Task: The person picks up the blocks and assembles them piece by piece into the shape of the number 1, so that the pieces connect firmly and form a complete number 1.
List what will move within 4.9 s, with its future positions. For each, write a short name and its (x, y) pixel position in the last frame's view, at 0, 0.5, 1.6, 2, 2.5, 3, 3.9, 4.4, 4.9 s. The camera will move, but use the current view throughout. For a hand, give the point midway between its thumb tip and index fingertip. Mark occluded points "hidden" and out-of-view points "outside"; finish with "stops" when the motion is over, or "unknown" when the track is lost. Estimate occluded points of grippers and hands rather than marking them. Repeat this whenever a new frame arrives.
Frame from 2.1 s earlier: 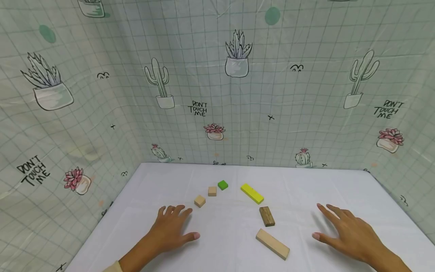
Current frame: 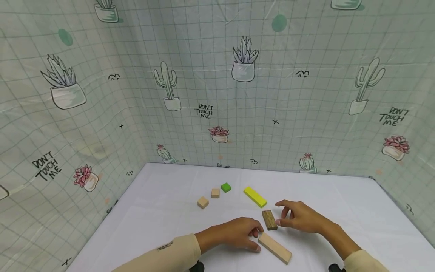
long light wooden block: (275, 248) (275, 248) (273, 250) (269, 252) (261, 252) (255, 252) (245, 253) (243, 254) (241, 255)
dark brown wooden block: (269, 220) (269, 220) (268, 220) (268, 220) (268, 221) (268, 221) (268, 222) (266, 225) (265, 228)
left hand: (261, 239) (263, 238) (259, 244) (256, 247) (248, 249) (242, 250) (233, 252) (230, 252) (228, 253)
right hand: (275, 212) (271, 216) (270, 219) (270, 220) (270, 221) (269, 222) (270, 223) (268, 225) (267, 228)

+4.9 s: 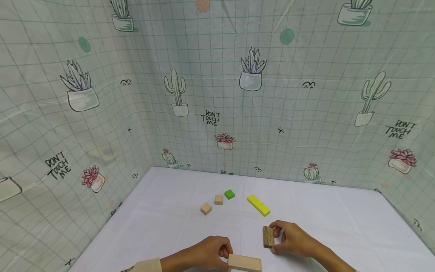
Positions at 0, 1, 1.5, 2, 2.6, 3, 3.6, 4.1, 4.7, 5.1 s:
dark brown wooden block: (268, 236) (268, 237) (267, 237) (266, 238) (263, 239) (261, 239) (258, 240) (256, 240) (254, 241) (251, 242)

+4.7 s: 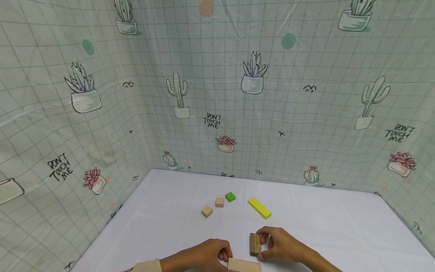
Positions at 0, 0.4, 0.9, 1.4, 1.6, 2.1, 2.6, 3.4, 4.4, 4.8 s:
dark brown wooden block: (255, 244) (252, 244) (250, 245) (250, 246) (250, 246) (250, 246) (248, 247) (246, 248) stops
right hand: (258, 243) (255, 244) (253, 245) (253, 245) (253, 245) (253, 245) (251, 245) (249, 246) stops

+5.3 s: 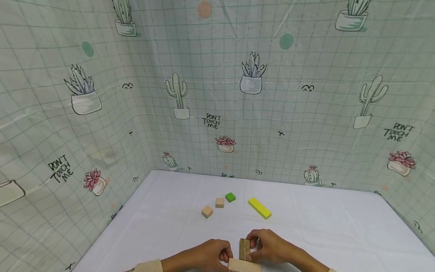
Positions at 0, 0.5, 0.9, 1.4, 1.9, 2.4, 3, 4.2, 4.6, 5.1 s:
right hand: (248, 248) (248, 247) (248, 247) (251, 235) (258, 222) (265, 212) (266, 213) (260, 210) stops

